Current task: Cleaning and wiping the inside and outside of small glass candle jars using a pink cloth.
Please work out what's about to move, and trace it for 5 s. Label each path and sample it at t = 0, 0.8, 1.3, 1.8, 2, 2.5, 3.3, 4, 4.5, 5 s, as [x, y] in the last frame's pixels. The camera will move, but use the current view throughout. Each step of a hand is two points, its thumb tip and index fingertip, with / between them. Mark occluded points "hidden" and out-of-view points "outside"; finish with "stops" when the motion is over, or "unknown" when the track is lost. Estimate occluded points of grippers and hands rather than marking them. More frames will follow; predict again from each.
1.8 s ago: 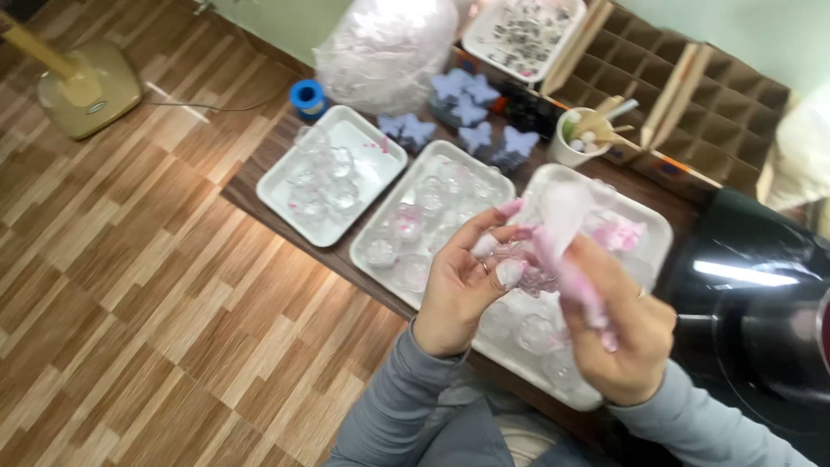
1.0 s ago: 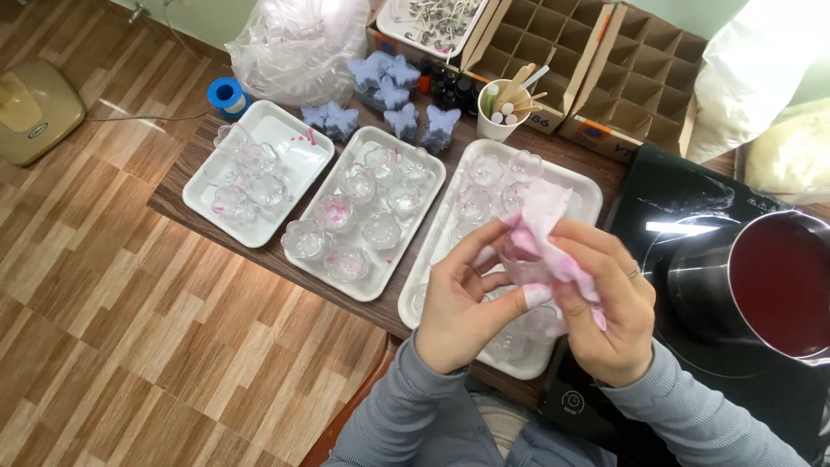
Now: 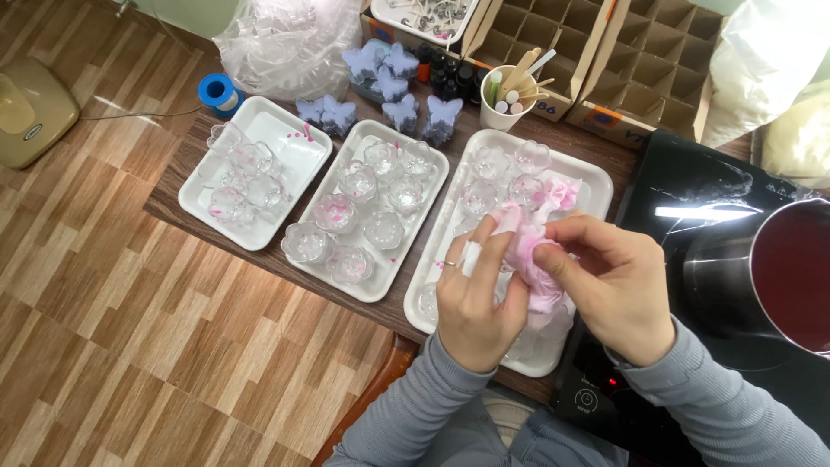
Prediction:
pink cloth: [536, 262] [540, 270] [559, 241] [554, 256] [561, 254] [576, 270] [565, 287] [584, 285] [575, 284] [568, 260]
small glass candle jar: [514, 253] [520, 253] [527, 251] [539, 279] [547, 280] [549, 278] [537, 279] [550, 273] [538, 273] [539, 258]
left hand: [515, 268]/[506, 225] [532, 277]/[518, 212] [531, 276]/[505, 224] [543, 296]/[531, 252] [552, 303]/[535, 256] [564, 309]/[540, 245] [545, 308]/[530, 258] [558, 302]/[548, 250] [548, 301]/[551, 253] [551, 294]/[519, 226]
right hand: [541, 255]/[542, 242] [554, 261]/[549, 253] [574, 247]/[570, 207] [575, 232]/[535, 225] [601, 218]/[537, 228] [622, 225]/[568, 243] [586, 254]/[559, 247] [630, 221]/[550, 233] [659, 238]/[545, 241] [617, 213]/[563, 215]

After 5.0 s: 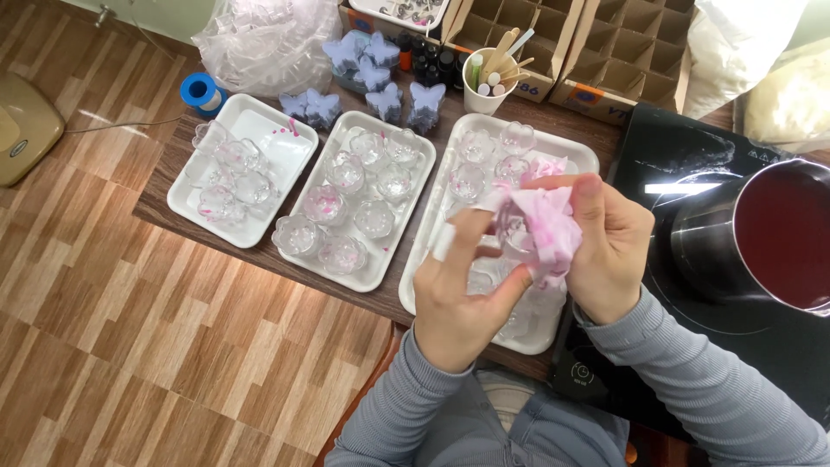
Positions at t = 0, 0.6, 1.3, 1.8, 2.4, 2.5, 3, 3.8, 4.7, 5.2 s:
pink cloth: [547, 231] [570, 222] [558, 245] [555, 246] [589, 223] [588, 221] [578, 205] [593, 100] [579, 137] [530, 216]
small glass candle jar: [517, 231] [495, 219] [522, 233] [526, 219] [504, 219] [506, 220] [520, 234] [485, 192] [508, 216] [494, 217]
left hand: [533, 267]/[494, 200] [518, 247]/[478, 172] [529, 247]/[493, 195] [523, 237]/[503, 193] [512, 246]/[481, 179] [508, 248]/[489, 178] [514, 252]/[514, 195] [500, 222]/[465, 163] [527, 252]/[508, 180] [505, 245]/[471, 177]
right hand: [591, 179]/[540, 188] [605, 203]/[548, 184] [577, 193]/[519, 177] [566, 197]/[529, 188] [608, 180]/[586, 195] [630, 171]/[567, 156] [570, 202]/[553, 203] [626, 116]/[601, 83] [595, 163]/[640, 45] [543, 235]/[527, 188]

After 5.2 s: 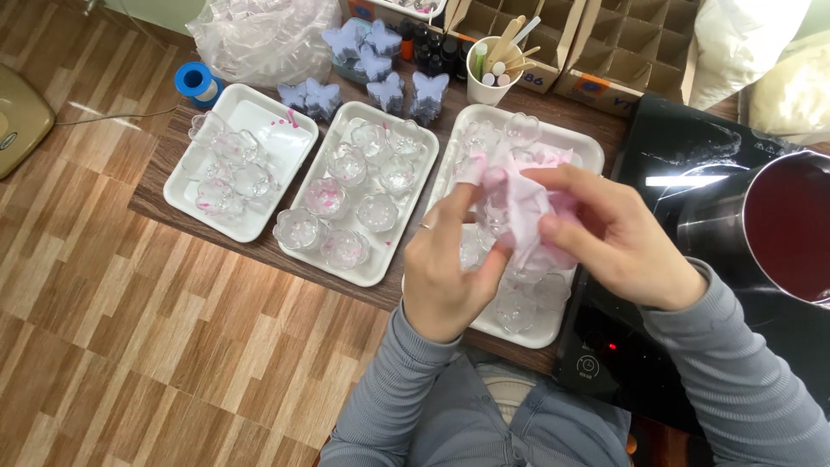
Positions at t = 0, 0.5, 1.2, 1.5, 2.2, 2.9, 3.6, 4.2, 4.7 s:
pink cloth: [532, 208] [535, 228] [468, 203] [408, 113] [367, 114] [225, 198] [183, 199] [402, 218] [596, 262]
small glass candle jar: [498, 208] [517, 232] [431, 206] [394, 130] [369, 141] [368, 131] stops
small glass candle jar: [215, 196] [215, 196] [215, 196] [215, 196] [215, 196] [215, 216] [167, 220] [376, 227] [561, 242]
left hand: [507, 237]/[475, 167] [522, 260]/[507, 201] [434, 237]/[393, 188] [323, 232]/[280, 198] [282, 232]/[250, 198] [249, 222]/[172, 198] [208, 222]/[120, 211] [402, 260]/[343, 203] [551, 277]/[539, 213]
right hand: [545, 226]/[528, 179] [550, 208]/[557, 212] [451, 190]/[465, 194] [392, 107]/[409, 106] [359, 122]/[376, 111] [224, 212]/[213, 196] [166, 208]/[156, 188] [404, 203]/[383, 179] [575, 293]/[593, 211]

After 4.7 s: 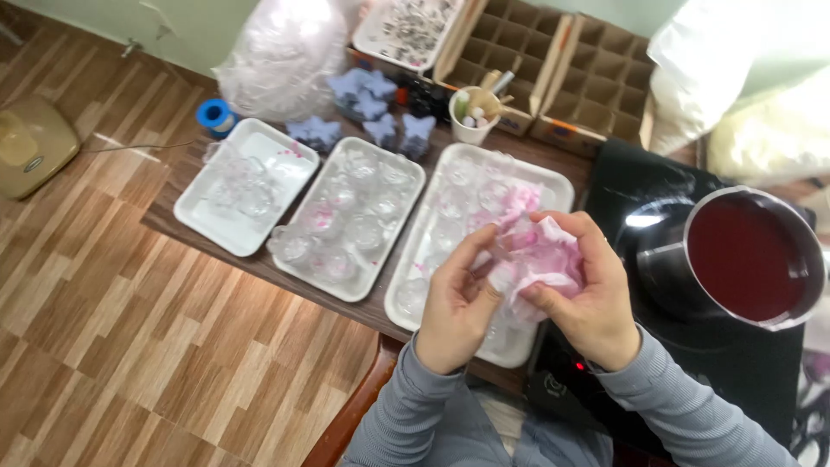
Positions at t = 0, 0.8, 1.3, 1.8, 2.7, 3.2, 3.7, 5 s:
pink cloth: [542, 259] [582, 275] [599, 267] [610, 276] [616, 285] [596, 288] [585, 275] [588, 271]
small glass candle jar: [516, 246] [549, 260] [566, 259] [571, 267] [597, 288] [592, 290] [549, 265] [563, 270]
left hand: [508, 275]/[501, 225] [557, 281]/[536, 222] [551, 276]/[557, 233] [582, 300]/[572, 241] [596, 316]/[587, 254] [584, 306]/[587, 258] [560, 293]/[530, 234] [564, 297]/[545, 235]
right hand: [524, 284]/[541, 220] [590, 249]/[574, 232] [583, 284]/[603, 234] [600, 293]/[612, 241] [637, 250]/[576, 237] [600, 246]/[580, 243] [600, 250]/[589, 236] [614, 248]/[602, 235]

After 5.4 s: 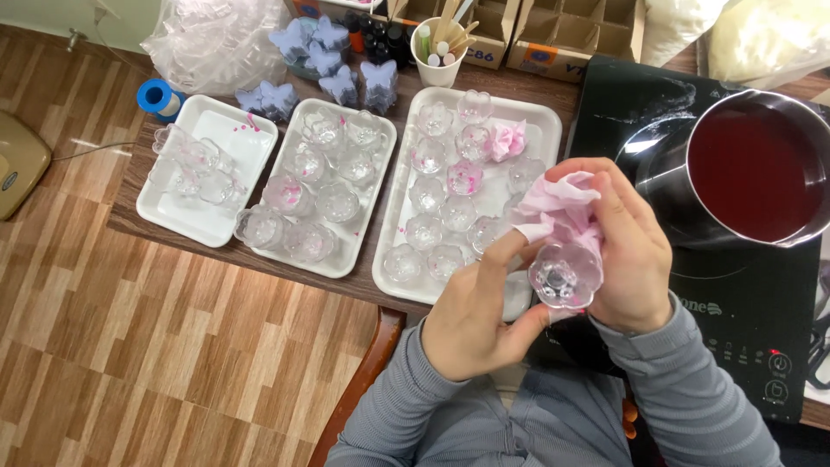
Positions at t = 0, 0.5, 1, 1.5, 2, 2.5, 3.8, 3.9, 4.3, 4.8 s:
pink cloth: [558, 211] [526, 218] [407, 178] [248, 139] [244, 122] [235, 116] [486, 171] [493, 189] [515, 169] [521, 171]
small glass candle jar: [564, 275] [486, 222] [323, 199] [234, 163] [249, 143] [236, 140] [247, 128] stops
small glass candle jar: [214, 185] [214, 185] [214, 185] [214, 185] [214, 185] [211, 186] [473, 210] [486, 221] [493, 209] [506, 215]
left hand: [544, 310]/[529, 225] [490, 255]/[437, 205] [338, 221]/[240, 186] [223, 205]/[152, 187] [217, 217]/[180, 188] [231, 191]/[177, 173] [473, 215]/[471, 180] [483, 224]/[485, 193] [502, 225]/[492, 165] [526, 246]/[486, 181]
right hand: [608, 176]/[563, 174] [558, 213]/[540, 187] [381, 177]/[380, 161] [215, 140]/[228, 137] [240, 122]/[251, 120] [231, 116]/[242, 110] [504, 207]/[494, 139] [507, 199]/[496, 157] [535, 154]/[524, 130] [588, 151]/[529, 112]

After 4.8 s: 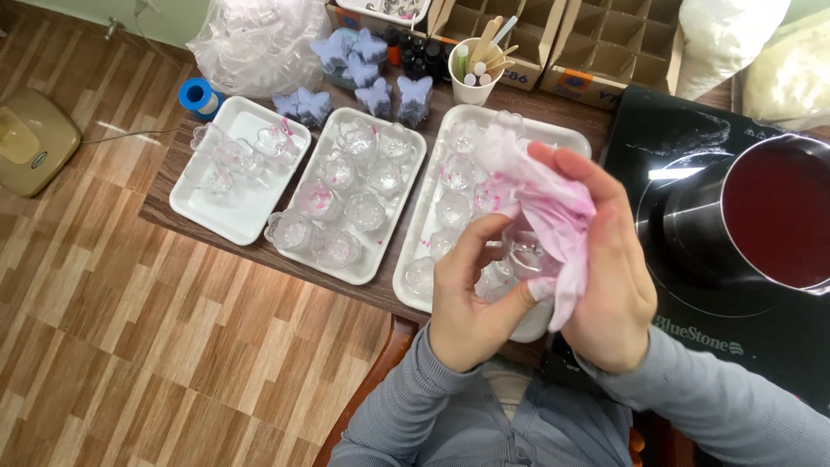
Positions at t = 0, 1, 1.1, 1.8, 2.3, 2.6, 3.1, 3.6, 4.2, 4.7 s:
pink cloth: [551, 214] [536, 217] [539, 218] [558, 253] [578, 255] [564, 265] [568, 258] [571, 249] [574, 247] [598, 237]
small glass candle jar: [529, 250] [492, 242] [497, 243] [512, 245] [520, 252] [525, 256] [523, 255] [524, 245] [548, 279] [574, 255]
left hand: [548, 284]/[512, 215] [499, 261]/[487, 193] [503, 258]/[493, 192] [504, 273]/[511, 206] [504, 284]/[517, 210] [514, 287]/[523, 210] [516, 287]/[521, 209] [523, 281]/[509, 201] [555, 304]/[539, 243] [562, 296]/[530, 230]
right hand: [622, 204]/[563, 156] [548, 265]/[546, 221] [540, 262]/[543, 226] [545, 251]/[575, 249] [606, 251]/[600, 213] [580, 277]/[568, 251] [572, 266]/[572, 249] [580, 250]/[572, 235] [614, 218]/[551, 190] [649, 174]/[564, 181]

